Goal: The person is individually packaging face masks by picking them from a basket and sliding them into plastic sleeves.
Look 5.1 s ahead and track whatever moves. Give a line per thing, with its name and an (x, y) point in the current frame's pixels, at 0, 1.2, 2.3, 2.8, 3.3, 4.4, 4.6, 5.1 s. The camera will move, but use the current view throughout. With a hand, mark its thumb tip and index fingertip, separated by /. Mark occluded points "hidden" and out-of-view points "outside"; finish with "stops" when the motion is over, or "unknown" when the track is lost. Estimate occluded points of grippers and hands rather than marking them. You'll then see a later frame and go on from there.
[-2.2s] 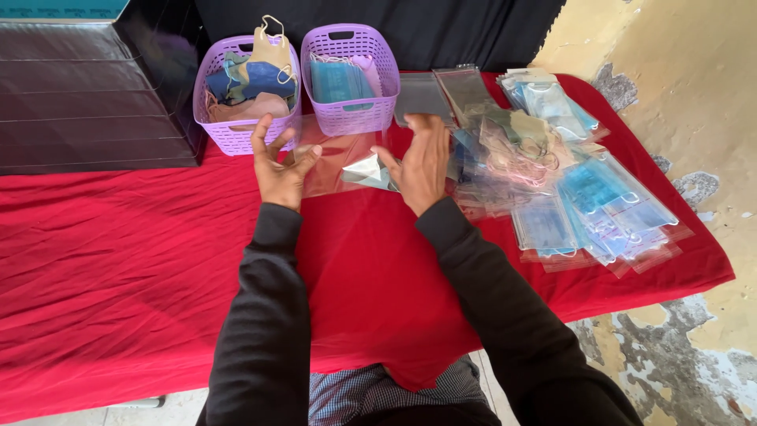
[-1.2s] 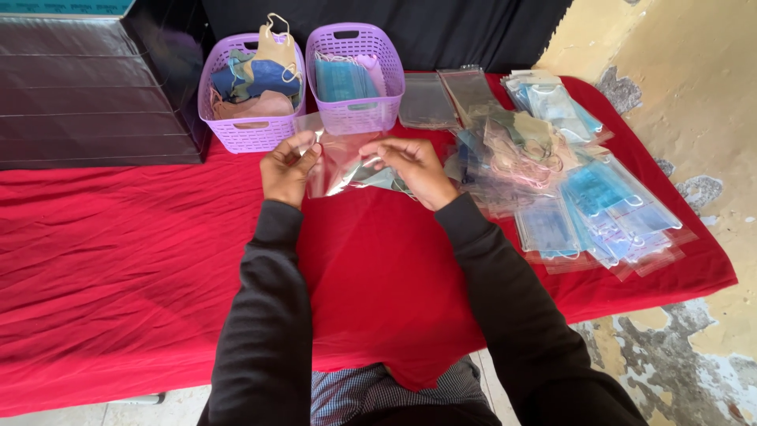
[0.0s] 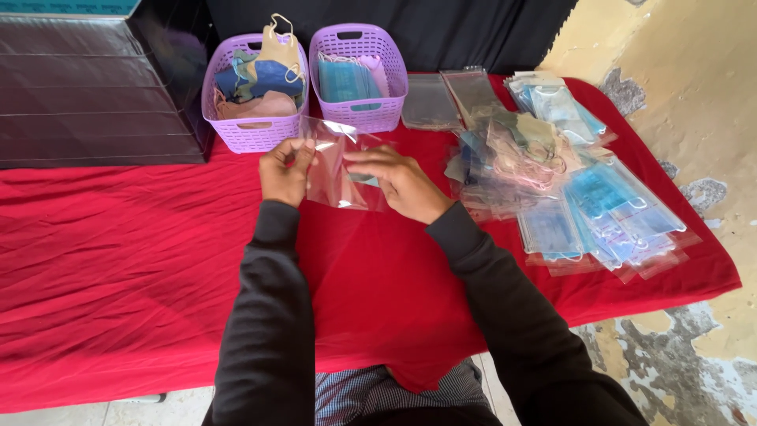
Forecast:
clear plastic sleeve: (345, 163) (344, 178) (346, 168) (344, 162) (335, 176) (294, 153) (295, 157) (300, 162)
gray-green face mask: (368, 176) (368, 176) (368, 176) (368, 176) (368, 176) (338, 160) (332, 170) (334, 168)
left hand: (311, 142)/(314, 147) (324, 155)/(328, 162) (295, 133)/(325, 109) (307, 137)/(330, 125) (319, 157)/(327, 117) (243, 128)/(251, 122) stops
right hand: (382, 171)/(345, 173) (375, 195)/(329, 180) (342, 189)/(326, 155) (344, 183)/(323, 154) (329, 197)/(318, 161) (361, 173)/(364, 172) (353, 181)/(359, 188) (342, 183)/(352, 189)

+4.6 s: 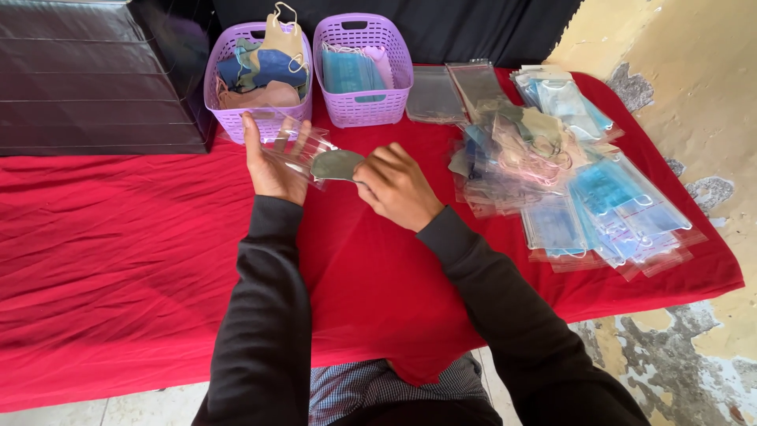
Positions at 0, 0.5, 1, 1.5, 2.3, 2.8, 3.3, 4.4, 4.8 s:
clear plastic sleeve: (298, 150) (303, 155) (319, 149) (326, 147) (328, 140) (332, 133) (324, 131) (330, 125) (337, 124)
gray-green face mask: (338, 164) (341, 162) (349, 150) (333, 154) (337, 142) (341, 138) (328, 130) (340, 133) (355, 135)
left hand: (244, 121)/(255, 113) (249, 122)/(252, 108) (290, 133)/(276, 107) (289, 136)/(307, 106) (309, 138)/(325, 108) (325, 142)/(357, 131) (314, 135)/(345, 125) (325, 143)/(352, 131) (358, 166)/(371, 167)
right hand: (356, 176)/(362, 183) (346, 177)/(355, 184) (349, 166)/(354, 175) (342, 175)/(339, 176) (357, 167)/(365, 172) (360, 163)/(363, 168) (351, 171)/(345, 167) (371, 149)/(377, 139) (382, 138)/(384, 132)

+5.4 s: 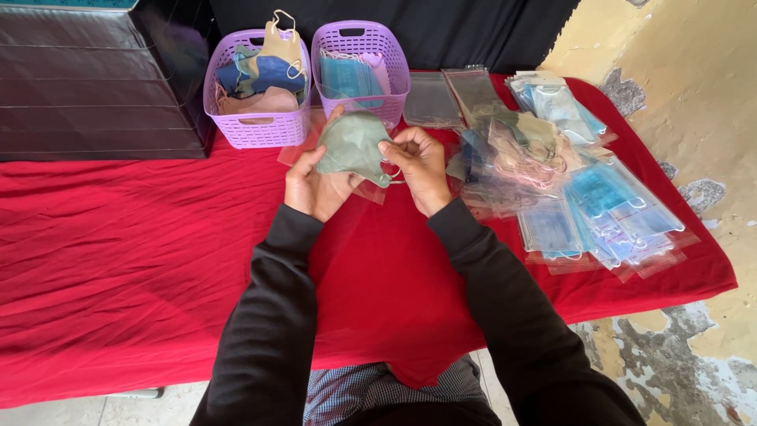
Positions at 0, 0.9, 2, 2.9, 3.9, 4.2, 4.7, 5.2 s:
clear plastic sleeve: (339, 151) (357, 154) (356, 171) (368, 144) (370, 148) (370, 153) (369, 159) (366, 160)
gray-green face mask: (354, 144) (360, 147) (353, 174) (368, 141) (369, 147) (368, 154) (364, 158) (360, 160)
left hand: (325, 148)/(337, 106) (321, 147)/(327, 107) (346, 154)/(334, 144) (355, 161)/(348, 156) (362, 162)/(358, 159) (357, 160)/(354, 156) (368, 168)/(361, 154) (367, 172)/(357, 152)
right hand: (381, 144)/(391, 139) (386, 145)/(396, 149) (365, 165)/(374, 163) (378, 144)/(387, 140) (382, 148)/(398, 159) (383, 155)/(399, 163) (381, 152)/(392, 161) (373, 154)/(388, 166)

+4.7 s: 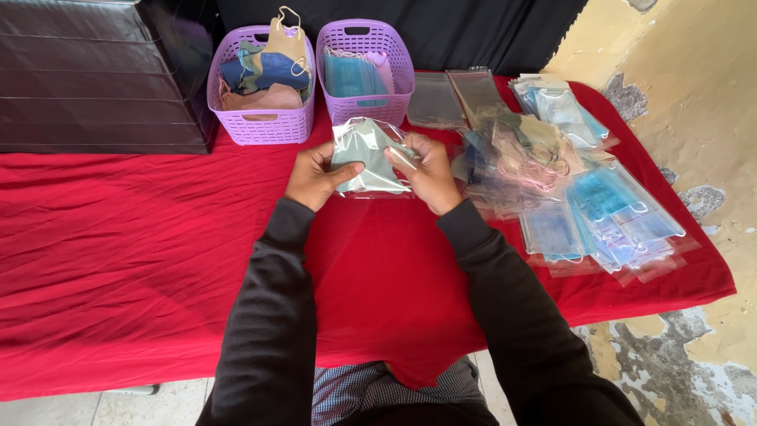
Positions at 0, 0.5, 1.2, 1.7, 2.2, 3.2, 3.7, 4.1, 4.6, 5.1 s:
clear plastic sleeve: (373, 157) (369, 158) (364, 155) (353, 145) (351, 141) (348, 136) (361, 143) (362, 150) (370, 155) (373, 158)
gray-green face mask: (368, 156) (363, 158) (357, 152) (345, 142) (343, 139) (339, 135) (350, 143) (356, 150) (363, 155) (363, 157)
left hand: (371, 166)/(365, 152) (370, 170)/(360, 150) (357, 158)/(347, 151) (341, 144)/(330, 145) (341, 142)/(332, 143) (335, 135)/(327, 131) (350, 144)/(339, 142) (356, 152)/(347, 144) (364, 157)/(357, 149) (368, 159)/(360, 148)
right hand: (385, 151)/(395, 160) (377, 152)/(391, 165) (388, 148)/(390, 142) (388, 148)/(391, 136) (392, 149)/(384, 140) (414, 139)/(407, 138) (398, 143)/(401, 142) (386, 158)/(389, 152) (395, 155)/(398, 146) (392, 153)/(392, 148)

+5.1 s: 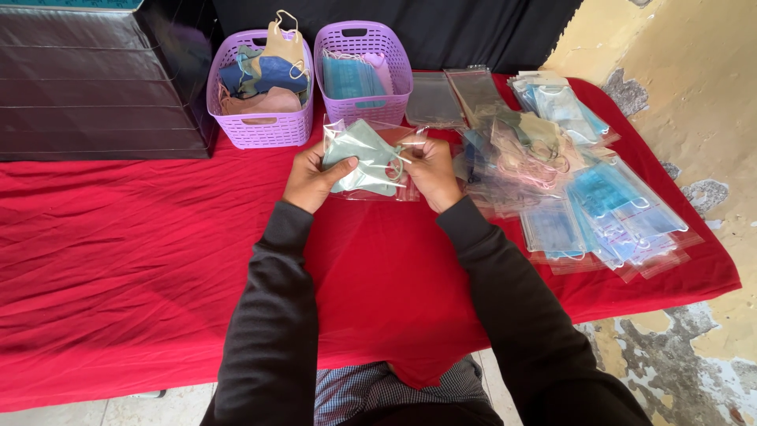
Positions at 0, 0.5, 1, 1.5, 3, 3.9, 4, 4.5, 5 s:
clear plastic sleeve: (370, 159) (359, 151) (446, 95) (544, 143) (537, 142) stops
gray-green face mask: (361, 157) (350, 150) (432, 94) (539, 137) stops
clear plastic sleeve: hidden hidden hidden hidden (430, 99) (430, 99) (430, 99) (430, 99) (386, 152)
left hand: (365, 159)/(357, 149) (346, 150)/(338, 152) (332, 141)/(329, 138) (340, 151)/(341, 146) (347, 186)/(346, 178) (348, 185)/(348, 177) (348, 186)/(348, 177) (350, 187)/(349, 179) (363, 170)/(343, 131)
right hand: (390, 153)/(390, 148) (385, 150)/(382, 137) (467, 101)/(480, 100) (548, 176)/(540, 157) (400, 168)/(407, 138) (413, 138)/(418, 125) (414, 138)/(418, 115) (418, 142)/(429, 134) (387, 132)/(383, 127)

